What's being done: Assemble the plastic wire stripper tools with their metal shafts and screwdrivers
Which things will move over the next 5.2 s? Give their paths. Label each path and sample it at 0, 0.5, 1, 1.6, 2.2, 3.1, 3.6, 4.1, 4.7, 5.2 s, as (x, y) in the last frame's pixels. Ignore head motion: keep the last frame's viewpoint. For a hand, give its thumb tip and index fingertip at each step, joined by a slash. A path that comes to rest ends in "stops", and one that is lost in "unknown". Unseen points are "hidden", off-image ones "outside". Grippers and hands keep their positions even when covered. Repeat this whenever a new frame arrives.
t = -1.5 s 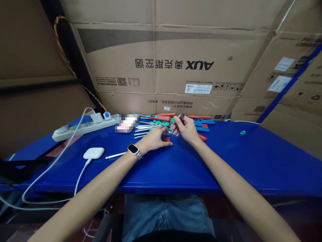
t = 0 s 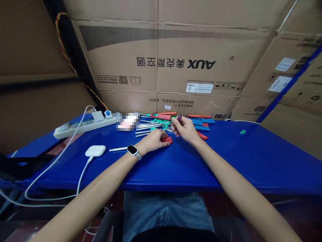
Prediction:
red plastic tool with metal shaft: (167, 140) (167, 140) (167, 140) (167, 140) (160, 142) stops
left hand: (171, 143)/(166, 142) (170, 143)/(166, 143) (169, 144)/(169, 140) (170, 144)/(169, 141) (171, 116)/(170, 118) (177, 115)/(176, 114) (175, 115)/(176, 117) (177, 116)/(175, 117) stops

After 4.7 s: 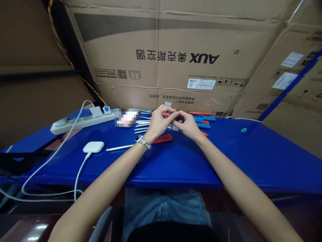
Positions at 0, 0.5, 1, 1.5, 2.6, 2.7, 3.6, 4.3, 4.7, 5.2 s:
left hand: (178, 113)/(176, 115) (179, 113)/(175, 113) (179, 114)/(176, 113) (177, 113)/(179, 110) (175, 113)/(179, 112) (172, 113)/(177, 111) (171, 138)/(169, 137) stops
right hand: (169, 120)/(170, 119) (169, 120)/(171, 119) (169, 121)/(172, 121) (170, 121)/(170, 121) (170, 120)/(168, 119) (170, 121)/(168, 122) (173, 114)/(168, 108) (172, 110)/(168, 111) (166, 110)/(173, 113) (166, 111)/(168, 115)

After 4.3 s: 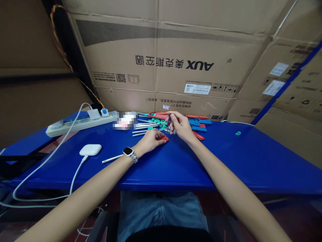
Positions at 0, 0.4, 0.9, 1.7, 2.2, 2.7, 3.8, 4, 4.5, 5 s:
red plastic tool with metal shaft: (163, 139) (163, 139) (163, 139) (163, 139) (162, 142) (169, 136) (159, 112) stops
small purple-handled screwdriver: (170, 122) (171, 121) (170, 122) (171, 123) (179, 145) (175, 144) stops
left hand: (168, 140)/(166, 139) (167, 141)/(166, 139) (167, 140)/(166, 139) (167, 141)/(166, 138) (160, 145)/(158, 142) (166, 139)/(170, 135) (158, 130)/(160, 126) (157, 128)/(159, 125) (167, 121)/(169, 120) (188, 129)/(188, 126)
right hand: (170, 114)/(166, 115) (164, 114)/(171, 116) (164, 114)/(166, 118) (170, 113)/(169, 116) (170, 135)/(171, 136) (164, 139)/(161, 128) (165, 111)/(166, 108) (170, 112)/(169, 109) (193, 127)/(191, 126) (195, 131)/(193, 125)

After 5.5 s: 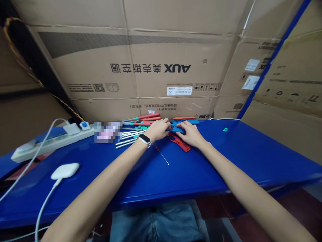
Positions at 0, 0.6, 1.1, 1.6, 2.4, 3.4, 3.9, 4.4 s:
blue plastic casing half with finger loop: (176, 129) (147, 146) (149, 148) (148, 149) (148, 149) (149, 149) (147, 149) (147, 147)
blue plastic casing cover: (176, 128) (148, 144) (151, 146) (149, 147) (149, 147) (150, 146) (146, 147) (143, 144)
left hand: (167, 131)/(169, 129) (134, 151)/(136, 150) (135, 153)/(138, 152) (128, 144)/(125, 136) (134, 137)/(130, 135) (141, 146)/(142, 142) (142, 153)/(144, 145) (143, 155)/(144, 138)
right hand: (177, 132)/(176, 128) (146, 128)/(144, 125) (144, 123)/(145, 120) (149, 124)/(148, 121) (150, 133)/(150, 130) (153, 126)/(152, 123) (150, 152)/(147, 147) (153, 138)/(150, 139)

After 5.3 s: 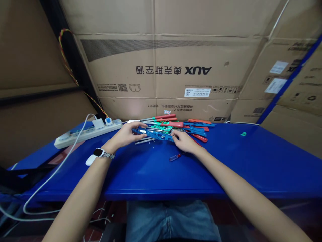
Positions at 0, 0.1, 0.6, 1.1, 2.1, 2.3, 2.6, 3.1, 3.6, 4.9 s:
blue plastic casing half with finger loop: (162, 136) (165, 135) (164, 148) (164, 148) (164, 148) (164, 148) (164, 148) (163, 150) (165, 149) (167, 147)
blue plastic casing cover: (148, 132) (147, 129) (166, 124) (162, 128) stops
small metal inner component: hidden hidden hidden (174, 134) (175, 125) (174, 130) (170, 138) (168, 144) stops
left hand: (147, 134)/(146, 127) (143, 130)/(142, 124) (162, 125)/(161, 124) (159, 129)/(159, 128) (160, 122)/(164, 117) (159, 128)/(161, 125) (162, 141)/(162, 134) (165, 145)/(167, 144) (163, 150)/(165, 148) (162, 148)/(164, 151)
right hand: (174, 137)/(171, 138) (177, 134)/(174, 136) (173, 136)/(173, 136) (174, 134)/(173, 134) (175, 128)/(174, 126) (174, 131)/(174, 133) (171, 138)/(172, 143) (168, 142)/(170, 149) (167, 139)/(173, 144) (166, 143)/(170, 145)

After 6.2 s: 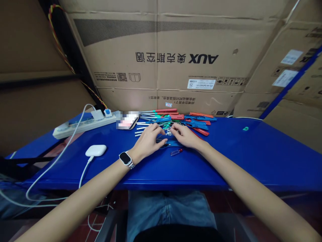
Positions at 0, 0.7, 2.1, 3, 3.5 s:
blue plastic casing half with finger loop: (170, 143) (169, 142) (163, 142) stops
left hand: (166, 139)/(164, 136) (169, 140)/(165, 135) (167, 147)/(164, 141) (166, 146)/(163, 140) (163, 146)/(164, 140)
right hand: (170, 130)/(172, 134) (170, 130)/(172, 134) (170, 137)/(171, 140) (171, 140)/(170, 141) (171, 138)/(168, 140)

